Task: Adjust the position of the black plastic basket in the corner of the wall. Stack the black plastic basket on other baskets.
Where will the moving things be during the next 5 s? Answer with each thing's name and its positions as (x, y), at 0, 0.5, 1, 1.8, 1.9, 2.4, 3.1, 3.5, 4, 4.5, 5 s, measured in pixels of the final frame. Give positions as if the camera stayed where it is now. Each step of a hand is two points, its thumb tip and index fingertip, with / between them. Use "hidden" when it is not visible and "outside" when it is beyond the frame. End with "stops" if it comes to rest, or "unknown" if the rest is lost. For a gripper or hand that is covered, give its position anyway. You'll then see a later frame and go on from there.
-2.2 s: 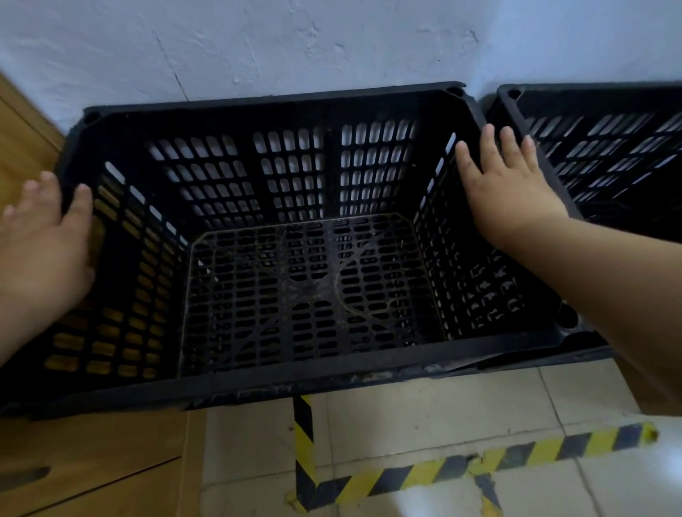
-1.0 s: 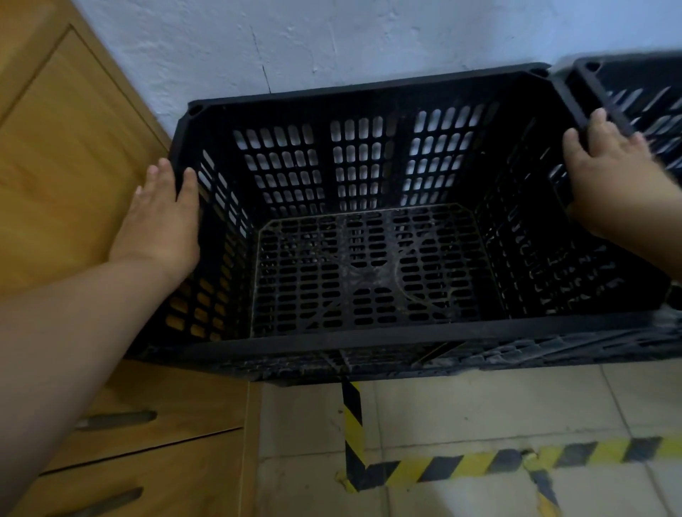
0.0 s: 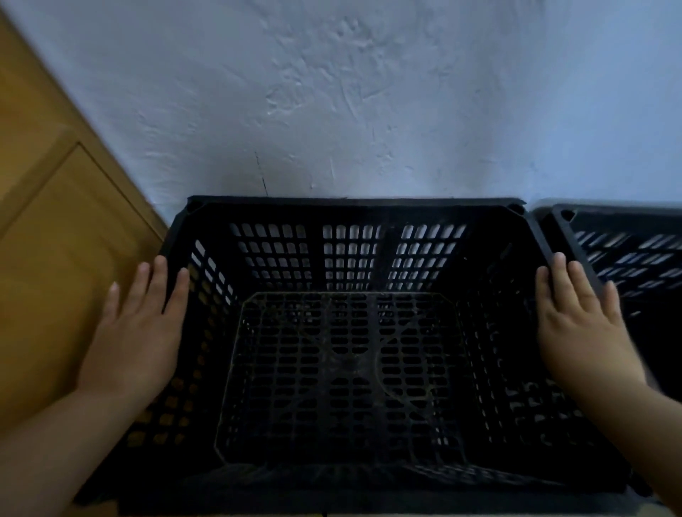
black plastic basket: (350, 346) (350, 344) (349, 301) (349, 301) (349, 301) (349, 301) (349, 301) hidden hidden hidden hidden
black plastic basket: (639, 288) (639, 288) (639, 288) outside outside outside hidden hidden hidden (474, 45) (430, 114)
left hand: (164, 333)/(176, 264) (187, 337)/(185, 264) (590, 286)/(589, 197) (615, 282)/(629, 231) (618, 284)/(636, 233) outside unknown
right hand: (555, 340)/(549, 277) (548, 310)/(549, 253) outside outside outside outside unknown

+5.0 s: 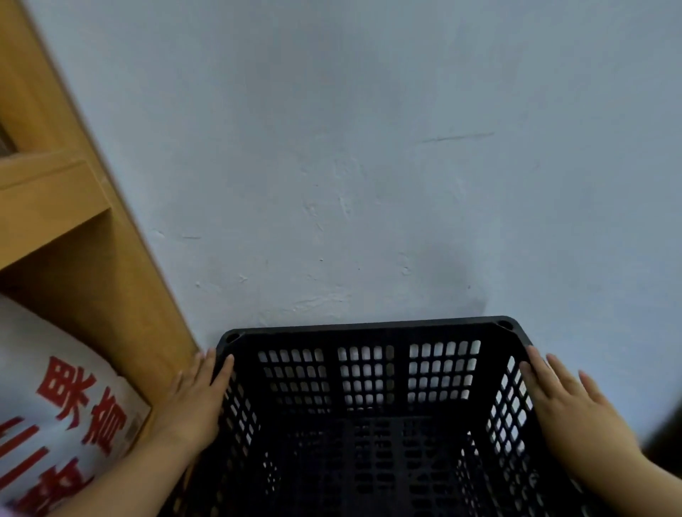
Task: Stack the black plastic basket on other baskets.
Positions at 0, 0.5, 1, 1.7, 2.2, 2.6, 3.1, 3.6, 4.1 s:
right hand: (547, 415)/(529, 365) (540, 389)/(518, 339) (544, 400)/(523, 344) (543, 402)/(528, 349) (539, 399)/(528, 345) (534, 401)/(524, 347) (530, 396)/(523, 344) (530, 393)/(524, 334) (528, 406)/(517, 343)

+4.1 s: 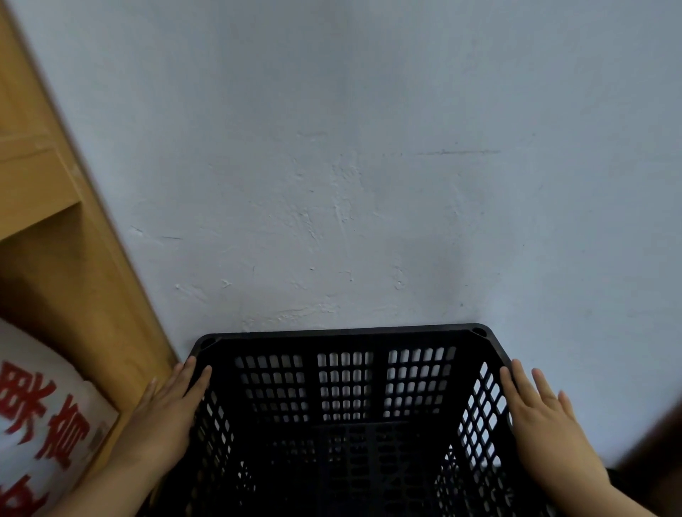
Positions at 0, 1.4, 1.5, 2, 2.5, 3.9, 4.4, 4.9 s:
black plastic basket: (346, 437) (302, 432) stops
left hand: (173, 418)/(206, 352) (608, 457)/(580, 402) (580, 487)/(553, 433) outside outside/(464, 507) unknown
right hand: (516, 432)/(509, 367) outside outside outside/(651, 516) outside unknown

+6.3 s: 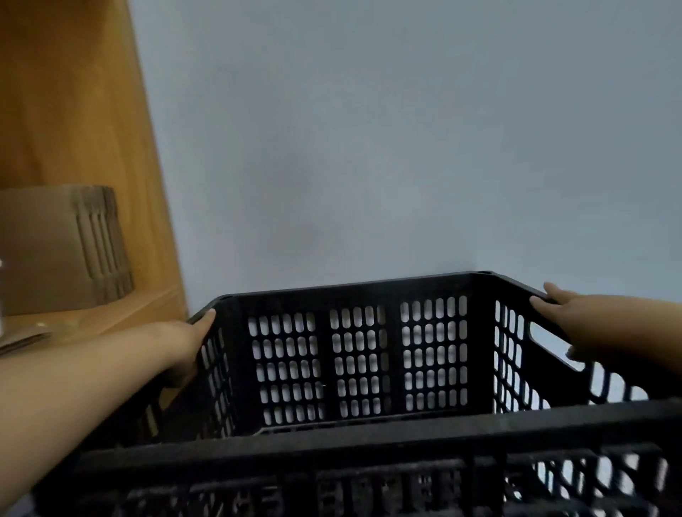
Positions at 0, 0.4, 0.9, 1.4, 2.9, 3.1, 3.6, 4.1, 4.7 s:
black plastic basket: (357, 410) (362, 425) (390, 448) (390, 459) (368, 434) (371, 433) (375, 427) (370, 419) (366, 426)
left hand: (193, 365)/(206, 302) (178, 377)/(209, 301) (197, 354)/(178, 357) (185, 333)/(175, 360) (199, 344)/(181, 363) (198, 340)/(178, 369) (202, 341)/(189, 363) (173, 386)/(191, 314) (171, 379)/(190, 312)
right hand: (572, 338)/(527, 285) (565, 339)/(532, 278) (559, 361)/(547, 310) (601, 370)/(553, 342) (587, 338)/(534, 297) (593, 334)/(531, 296) (584, 326)/(537, 293) (567, 357)/(534, 285) (571, 364)/(537, 287)

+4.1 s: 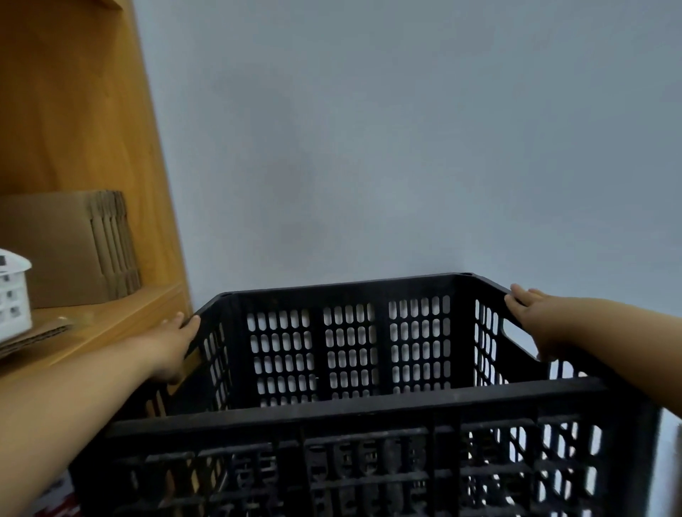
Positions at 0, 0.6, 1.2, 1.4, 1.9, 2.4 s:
left hand: (179, 374)/(196, 309) (178, 367)/(194, 307) (172, 369)/(193, 310) (176, 365)/(195, 307) (179, 364)/(195, 307) (196, 364)/(195, 301)

